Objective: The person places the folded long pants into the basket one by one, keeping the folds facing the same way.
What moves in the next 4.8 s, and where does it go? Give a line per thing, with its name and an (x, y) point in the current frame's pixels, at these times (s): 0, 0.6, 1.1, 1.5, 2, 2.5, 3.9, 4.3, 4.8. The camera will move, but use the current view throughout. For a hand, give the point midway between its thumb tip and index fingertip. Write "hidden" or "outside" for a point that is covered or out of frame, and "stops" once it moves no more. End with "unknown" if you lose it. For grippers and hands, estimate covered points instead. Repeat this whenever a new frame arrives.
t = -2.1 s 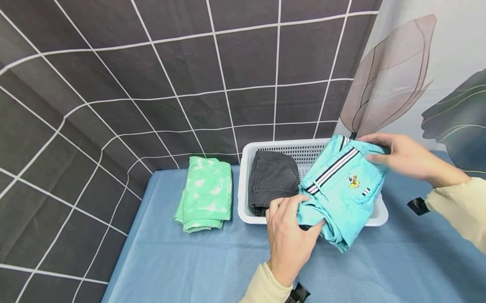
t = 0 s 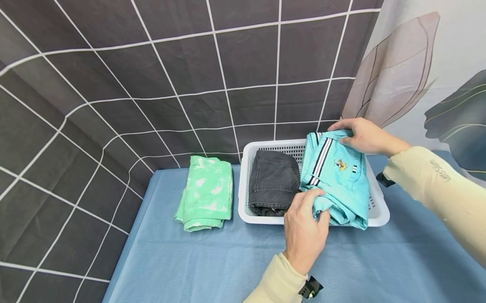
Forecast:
left hand: (330, 201) (331, 198) (332, 198) (334, 201) (337, 204) (338, 208) (340, 198) (341, 201) (342, 203)
right hand: (340, 134) (334, 134) (333, 135) (333, 138) (332, 140) (332, 143) (321, 149) stops

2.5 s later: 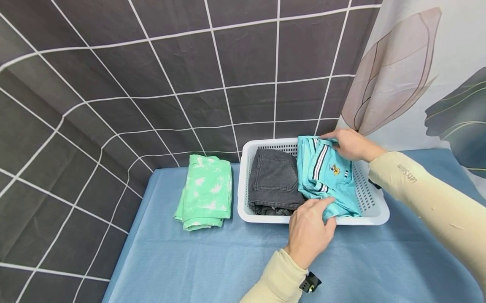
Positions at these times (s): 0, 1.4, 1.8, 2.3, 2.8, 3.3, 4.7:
left hand: (338, 207) (339, 197) (341, 200) (341, 202) (338, 202) (335, 206) (331, 207)
right hand: (331, 141) (320, 147) (320, 149) (319, 150) (316, 153) (313, 156) (311, 156)

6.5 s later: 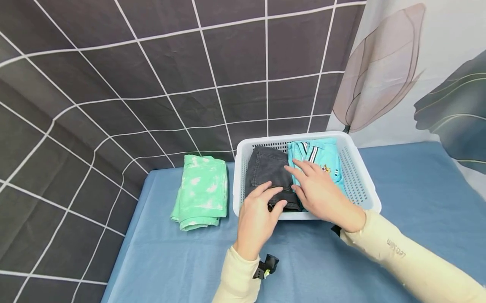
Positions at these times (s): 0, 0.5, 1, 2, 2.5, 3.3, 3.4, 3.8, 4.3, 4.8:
left hand: (288, 196) (275, 196) (263, 195) (227, 192) (212, 189) (199, 177) (199, 176) (196, 179) (193, 184) (193, 186)
right hand: (294, 177) (284, 189) (271, 205) (245, 239) (237, 248) (222, 242) (221, 241) (217, 237) stops

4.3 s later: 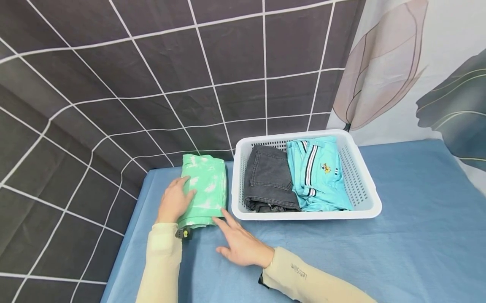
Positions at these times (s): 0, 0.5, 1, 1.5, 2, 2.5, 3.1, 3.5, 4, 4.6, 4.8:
folded green tie-dye pants: (202, 191) (202, 192) (202, 194) (203, 197) (203, 202) (204, 206) (205, 211) stops
left hand: (192, 183) (192, 185) (192, 188) (193, 190) (194, 194) (195, 200) (196, 204) (197, 208) (195, 207) (194, 178) (196, 177)
right hand: (217, 234) (217, 237) (218, 241) (220, 242) (222, 242) (223, 243) (227, 247) (228, 251) (229, 247) (223, 244) (221, 245)

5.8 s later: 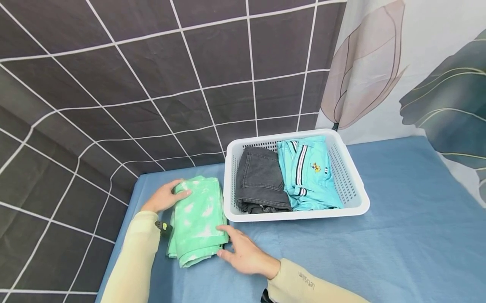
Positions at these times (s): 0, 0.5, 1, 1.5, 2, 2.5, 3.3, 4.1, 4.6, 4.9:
folded green tie-dye pants: (197, 221) (198, 223) (198, 224) (198, 224) (197, 224) (197, 227) (195, 227) (193, 227) (190, 229) (189, 230)
left hand: (189, 186) (188, 187) (188, 189) (188, 190) (188, 190) (185, 192) (180, 194) (175, 193) (171, 193) (169, 193)

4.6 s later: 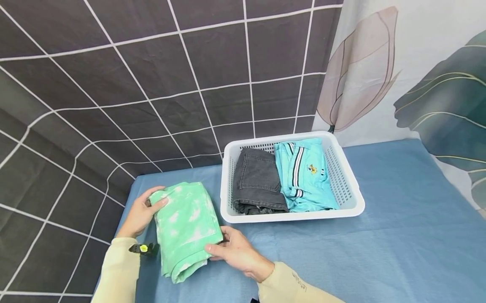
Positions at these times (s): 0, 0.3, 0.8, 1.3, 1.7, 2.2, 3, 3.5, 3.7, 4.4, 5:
folded green tie-dye pants: (187, 230) (186, 231) (184, 230) (183, 229) (182, 227) (182, 226) (187, 223) (189, 222) (191, 221) (196, 215) (207, 209)
left hand: (168, 193) (166, 194) (161, 194) (156, 195) (150, 196) (146, 197) (144, 201) (142, 203) (143, 202) (145, 199) (156, 198)
right hand: (210, 242) (207, 246) (208, 243) (209, 240) (210, 237) (213, 235) (224, 222) (228, 217) (230, 214) (238, 203) (251, 189)

